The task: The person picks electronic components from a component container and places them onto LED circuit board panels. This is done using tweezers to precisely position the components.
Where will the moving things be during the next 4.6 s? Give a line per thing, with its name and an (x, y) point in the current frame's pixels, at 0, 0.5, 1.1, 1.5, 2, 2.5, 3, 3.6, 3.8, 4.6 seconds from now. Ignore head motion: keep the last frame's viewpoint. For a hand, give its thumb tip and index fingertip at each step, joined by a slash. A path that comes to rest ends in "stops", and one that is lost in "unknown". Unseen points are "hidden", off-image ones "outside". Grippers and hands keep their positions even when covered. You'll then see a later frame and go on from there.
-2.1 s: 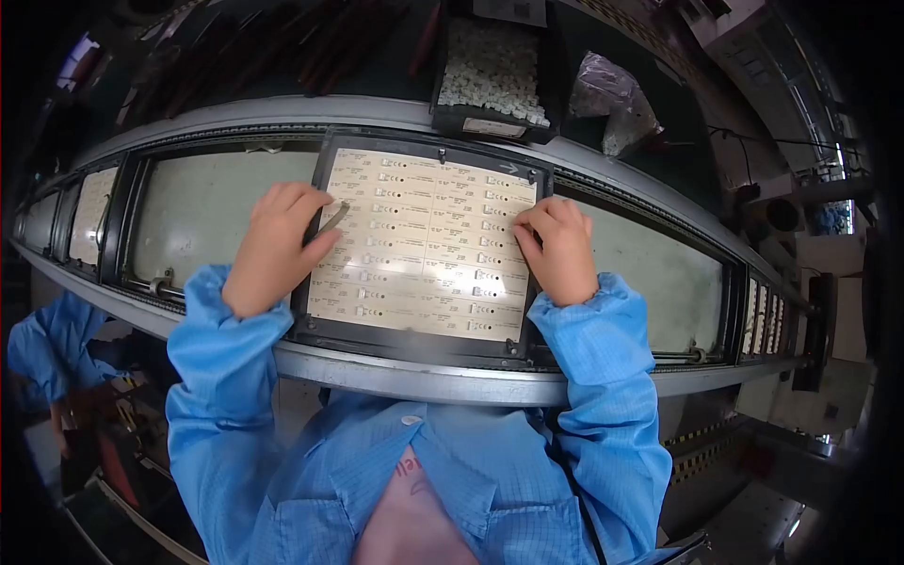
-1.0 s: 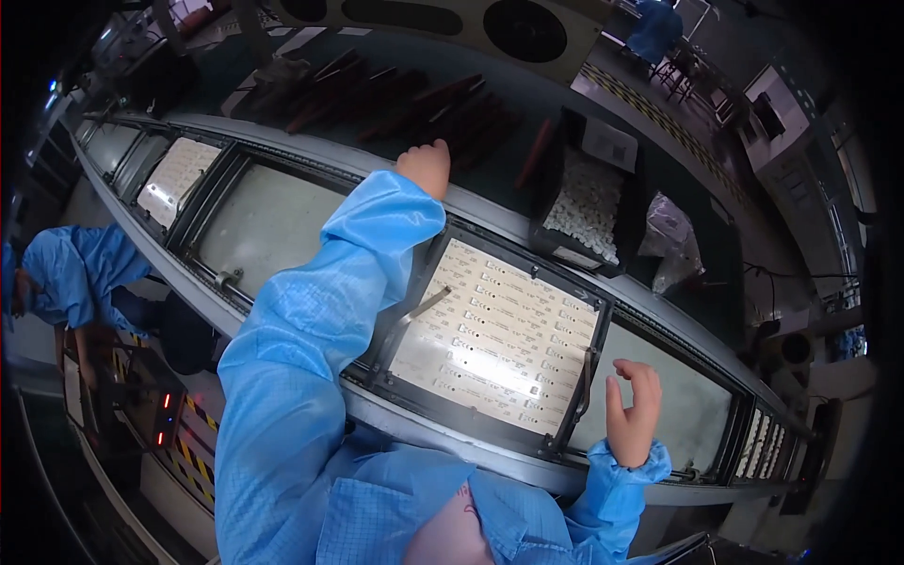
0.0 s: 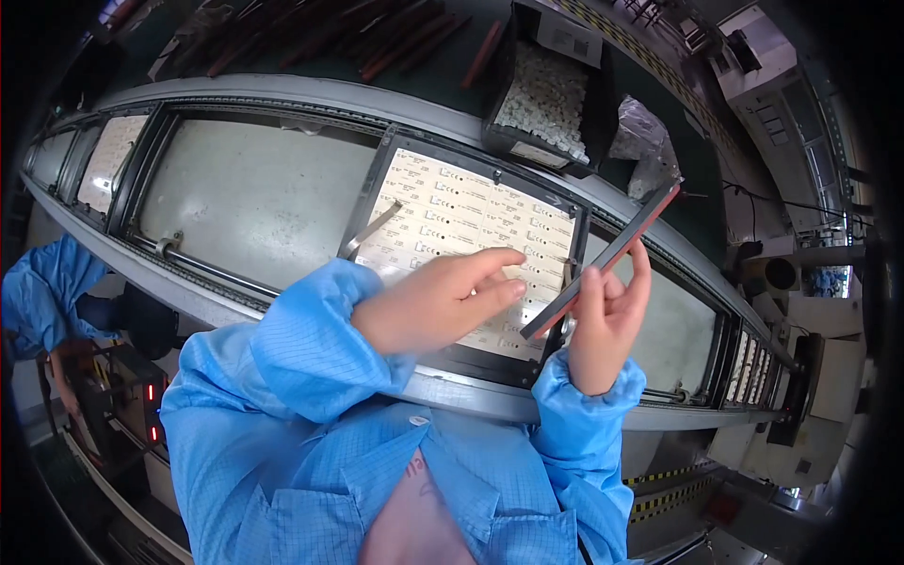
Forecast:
red and black strip: (602, 260) (530, 274) (530, 275) (533, 277) (537, 275) (544, 271) stops
red and black strip: hidden hidden hidden hidden hidden hidden (422, 56) (602, 222) (533, 257) (494, 260)
left hand: (515, 295)/(526, 271) (510, 261)/(540, 218) (520, 289)/(542, 235) (523, 306)/(544, 234) (524, 304)/(549, 238) (409, 89)/(400, 75) (393, 83)/(394, 73) (487, 254)/(496, 219) (438, 212)/(436, 184) (437, 224)/(446, 217)
right hand: (591, 266)/(627, 235) (512, 291)/(545, 243) (556, 286)/(576, 260) (572, 265)/(586, 274) (535, 287)/(545, 293) (568, 290)/(574, 273) (578, 293)/(587, 260) (556, 232)/(573, 201) (496, 281)/(557, 224) (462, 273)/(493, 225)

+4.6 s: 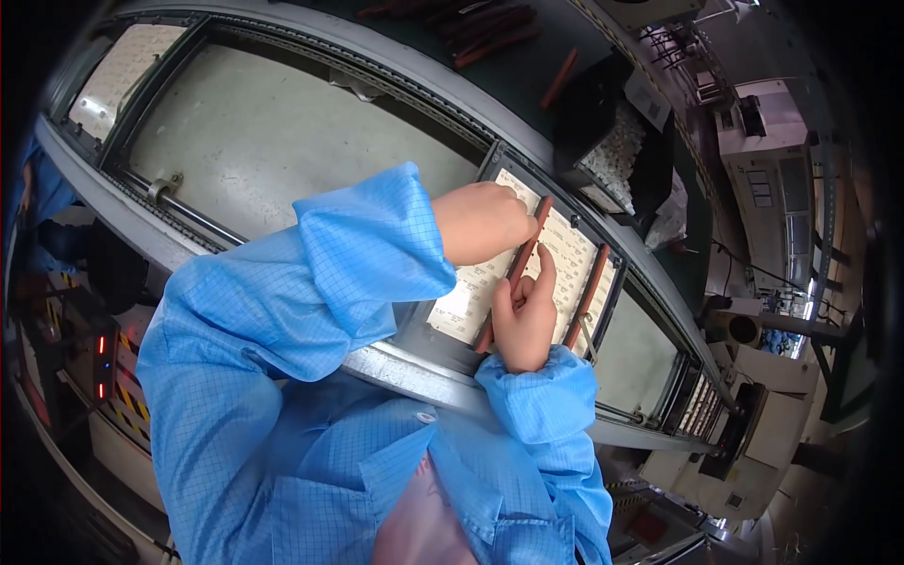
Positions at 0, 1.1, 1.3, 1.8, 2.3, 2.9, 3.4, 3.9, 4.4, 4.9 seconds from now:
black carrier tray with LED panel: (525, 268) (606, 326) (646, 351) (668, 355) (669, 376) (684, 386) (686, 401) stops
black carrier tray with LED panel: (123, 78) (123, 78) (123, 78) (125, 71) (137, 75) (441, 219) (559, 297) stops
red and black strip: (516, 273) (685, 369) (685, 369) (685, 369) (685, 369) (685, 369) hidden hidden hidden hidden
left hand: (496, 236)/(504, 230) (516, 331)/(506, 326) (502, 262)/(493, 250) (128, 141)/(114, 147) (144, 147)/(124, 152) (489, 358)/(474, 338) (503, 328)/(501, 301) (462, 54)/(457, 47) (458, 42)/(450, 38) (458, 46)/(452, 37)
right hand: (505, 286)/(543, 249) (504, 344)/(547, 297) (582, 376)/(628, 358) (622, 383)/(657, 390) (634, 401)/(663, 401) (654, 411)/(674, 412) (668, 417)/(676, 418) (644, 379)/(663, 380) (641, 375)/(658, 371) (642, 378)/(655, 372)

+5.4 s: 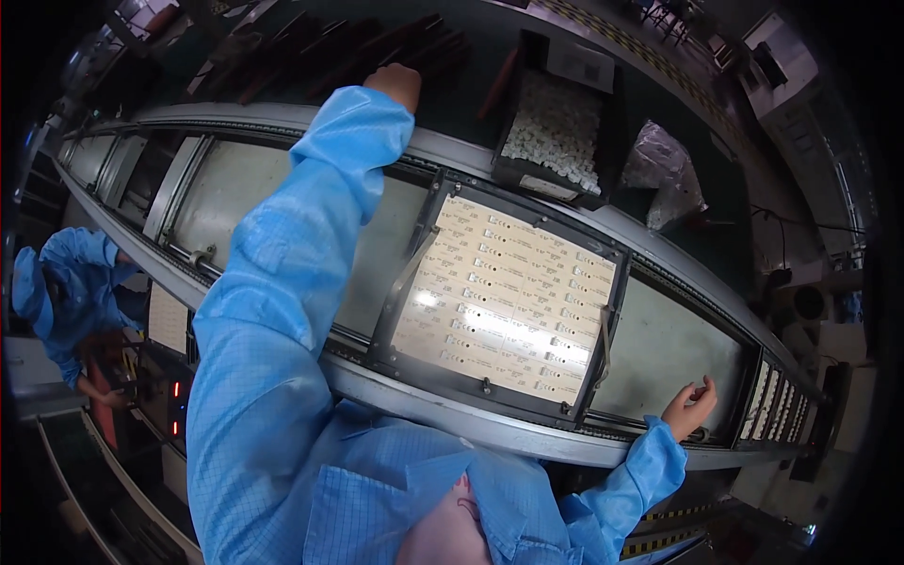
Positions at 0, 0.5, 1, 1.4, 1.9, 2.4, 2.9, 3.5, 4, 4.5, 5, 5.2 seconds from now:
red and black strip: hidden (453, 164) (569, 319) (586, 329) (575, 326) (576, 325) (580, 325) (589, 323) stops
red and black strip: hidden hidden hidden hidden hidden hidden hidden hidden hidden hidden (417, 88) (455, 122)
left hand: (396, 90)/(396, 87) (340, 168)/(360, 133) (549, 296)/(555, 290) (569, 289)/(615, 254) (550, 311)/(591, 262) (566, 330)/(592, 274) (566, 345)/(594, 275) (521, 308)/(562, 252) (458, 253)/(441, 225) (400, 105)/(393, 94) (400, 110)/(395, 116) (405, 190)/(411, 197)
right hand: (694, 385)/(708, 376) (617, 321)/(638, 280) (571, 355)/(582, 308) (575, 344)/(606, 300) (564, 334)/(592, 295) (601, 331)/(618, 303) (619, 304)/(629, 315) (589, 343)/(605, 337) (504, 347)/(517, 328) (566, 369)/(578, 354) (572, 370)/(579, 355) (529, 340)/(560, 285)

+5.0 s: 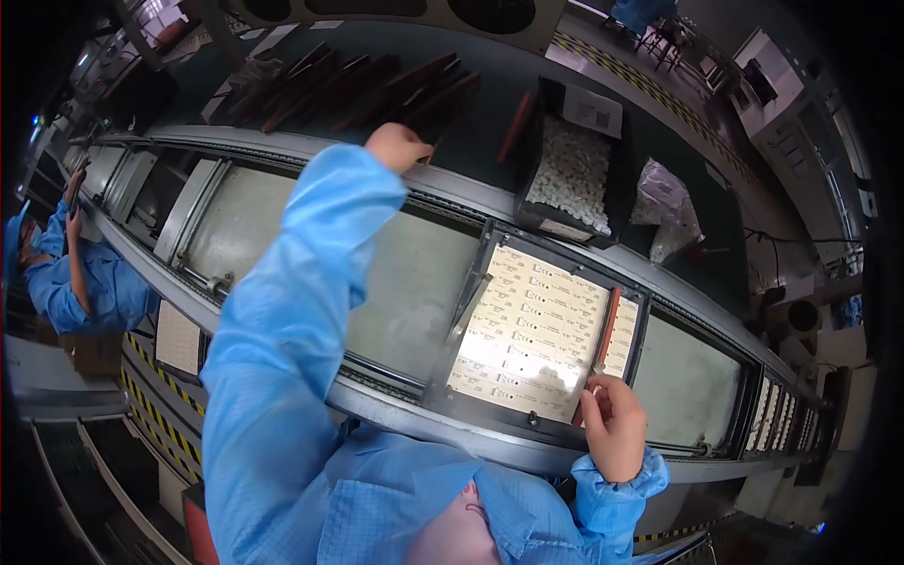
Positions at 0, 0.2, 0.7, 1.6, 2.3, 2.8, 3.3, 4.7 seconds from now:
black carrier tray with LED panel: (540, 336) (540, 336) (540, 336) (540, 336) (571, 355) (686, 384) (731, 406) (774, 415)
red and black strip: (442, 130) (488, 170) (625, 333) (539, 334) (534, 328) (660, 373) (660, 373) hidden
left hand: (426, 151)/(420, 156) (440, 233)/(444, 239) (531, 299)/(535, 269) (515, 299)/(522, 293) (468, 322)/(455, 322) (604, 385)/(603, 375) (648, 518)/(705, 498) (322, 351)/(302, 328)
right hand: (588, 396)/(594, 383) (554, 371)/(580, 320) (600, 349)/(656, 310) (526, 348)/(562, 305) (497, 354)/(550, 306) (599, 405)/(643, 376) (686, 424)/(712, 424) (752, 414)/(755, 420)

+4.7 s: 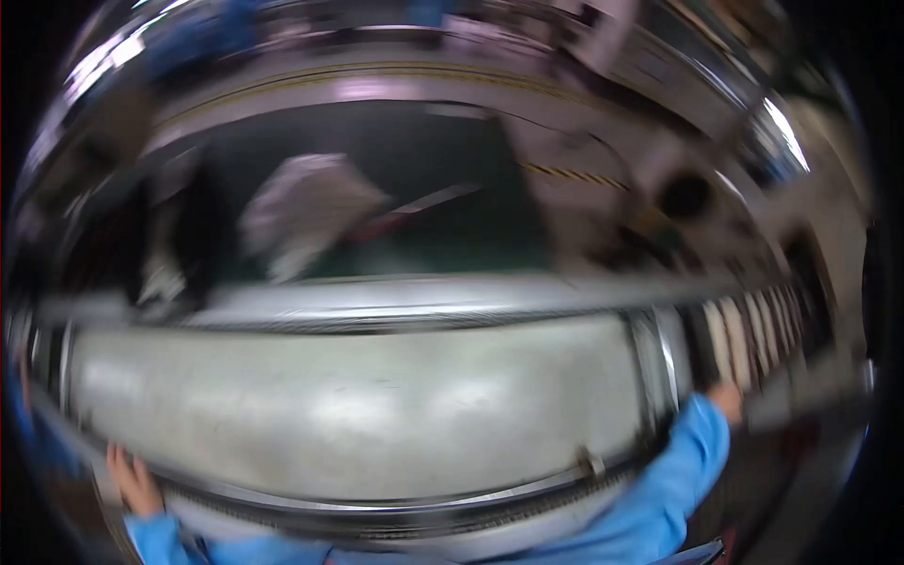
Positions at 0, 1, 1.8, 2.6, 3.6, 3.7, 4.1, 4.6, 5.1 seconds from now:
black carrier tray with LED panel: hidden hidden hidden hidden (60, 374) (78, 381) (147, 404) (174, 405) (189, 405)
left hand: (131, 454)/(117, 439) (70, 407)/(63, 402) (67, 397)/(60, 395) (59, 386)/(50, 382) (124, 417)/(112, 404) (161, 442)/(149, 423) (169, 479)/(167, 458) (176, 479)/(179, 469) (144, 412)/(142, 401)
right hand: (693, 359)/(703, 363) (407, 238)/(413, 224) (307, 366)/(288, 354) (393, 379)/(401, 360) (280, 401)/(278, 385) (229, 399)/(217, 376) (248, 327)/(245, 318) (254, 335)/(239, 322) (192, 332)/(190, 318)

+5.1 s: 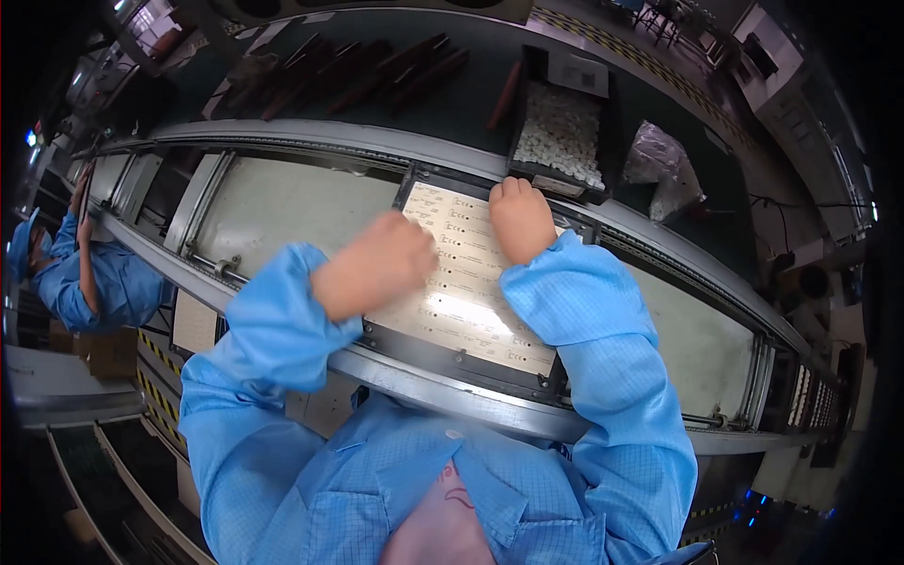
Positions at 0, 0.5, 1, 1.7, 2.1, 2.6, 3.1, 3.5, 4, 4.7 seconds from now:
black carrier tray with LED panel: (473, 275) (473, 275) (473, 275) (473, 275) (480, 285) (482, 288) stops
left hand: (417, 277)/(422, 265) (431, 180)/(419, 172) (422, 184)/(423, 174) (410, 223)/(420, 206) (413, 199)/(421, 179) (420, 186)/(428, 166) (415, 312)/(424, 298) (362, 305)/(367, 299) (446, 385)/(471, 353) (422, 333)/(455, 281)
right hand: (497, 209)/(498, 195) (524, 210)/(515, 196) (540, 141)/(534, 124) unknown

